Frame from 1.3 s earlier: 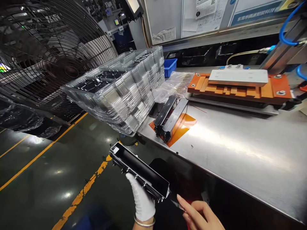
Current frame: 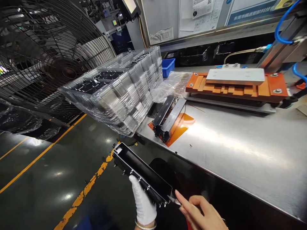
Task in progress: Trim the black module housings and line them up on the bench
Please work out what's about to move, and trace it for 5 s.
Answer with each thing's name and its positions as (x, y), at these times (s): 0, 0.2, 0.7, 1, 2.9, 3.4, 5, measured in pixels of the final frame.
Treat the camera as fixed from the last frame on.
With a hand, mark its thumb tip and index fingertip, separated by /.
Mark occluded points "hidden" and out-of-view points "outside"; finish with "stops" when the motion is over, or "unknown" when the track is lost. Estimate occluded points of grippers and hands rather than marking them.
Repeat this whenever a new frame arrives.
black module housing with silver plate: (142, 174) (143, 174) (160, 193) (166, 198) (141, 189) (153, 194) (179, 204)
metal utility knife: hidden (179, 195) (187, 177) (183, 170) hidden (201, 197) (199, 190)
left hand: (133, 175)/(137, 165) (136, 175)/(140, 167) (153, 189)/(160, 184) (156, 199)/(163, 194) (128, 180)/(144, 159) (154, 199)/(156, 169) (169, 212)/(168, 181)

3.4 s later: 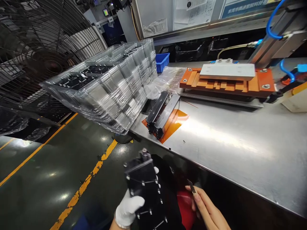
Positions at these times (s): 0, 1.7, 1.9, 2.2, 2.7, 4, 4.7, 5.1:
black module housing with silver plate: (146, 192) (173, 199) (170, 194) (170, 193) (170, 190) (150, 184) (150, 190) (150, 186)
metal utility knife: (193, 190) (191, 185) (199, 183) (197, 189) (193, 201) (195, 206) (193, 191) (188, 207)
left hand: (147, 197)/(150, 167) (163, 207)/(162, 177) (161, 198)/(160, 175) (162, 195)/(161, 174) (162, 195)/(160, 173) (149, 184)/(165, 169) (152, 189)/(170, 178) (149, 190)/(167, 173)
right hand: (194, 196)/(184, 188) (190, 185)/(184, 184) (198, 188)/(187, 184) unknown

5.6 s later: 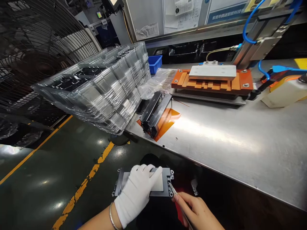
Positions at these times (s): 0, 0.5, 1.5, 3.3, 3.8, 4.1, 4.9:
black module housing with silver plate: (144, 182) (144, 182) (142, 183) (150, 185) (151, 188) (152, 188) (148, 179)
metal utility knife: (178, 199) (178, 199) (174, 206) (178, 187) (174, 185) (175, 184) (177, 189)
left hand: (142, 185)/(160, 167) (143, 185)/(160, 167) (131, 184)/(146, 181) (149, 186)/(151, 197) (153, 189)/(157, 185) (151, 189)/(153, 185) (147, 180)/(153, 177)
right hand: (174, 192)/(174, 208) (174, 191)/(173, 205) (175, 196)/(169, 204) (176, 190)/(171, 191) (168, 190)/(175, 190) (170, 190)/(176, 193) (178, 192)/(170, 191)

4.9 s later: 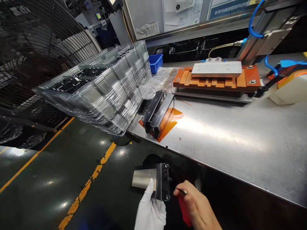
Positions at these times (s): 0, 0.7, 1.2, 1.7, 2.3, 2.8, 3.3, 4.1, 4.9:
black module housing with silver plate: (152, 181) (141, 184) (133, 186) (134, 185) (138, 179) (137, 179) (137, 176) (144, 173) (133, 187)
metal utility knife: (183, 192) (176, 194) (178, 196) (179, 199) (201, 186) (201, 186) (200, 184) (198, 184) (200, 183)
right hand: (185, 196)/(176, 194) (167, 192)/(176, 198) unknown

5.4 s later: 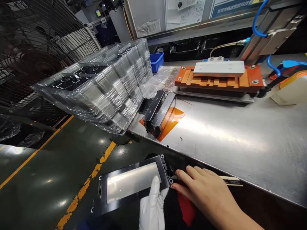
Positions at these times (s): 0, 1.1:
black module housing with silver plate: (134, 183) (147, 175)
metal utility knife: (202, 180) (177, 175)
left hand: (156, 175)/(159, 173) (155, 181)/(160, 174)
right hand: (176, 183)/(180, 177) (182, 176)/(179, 186)

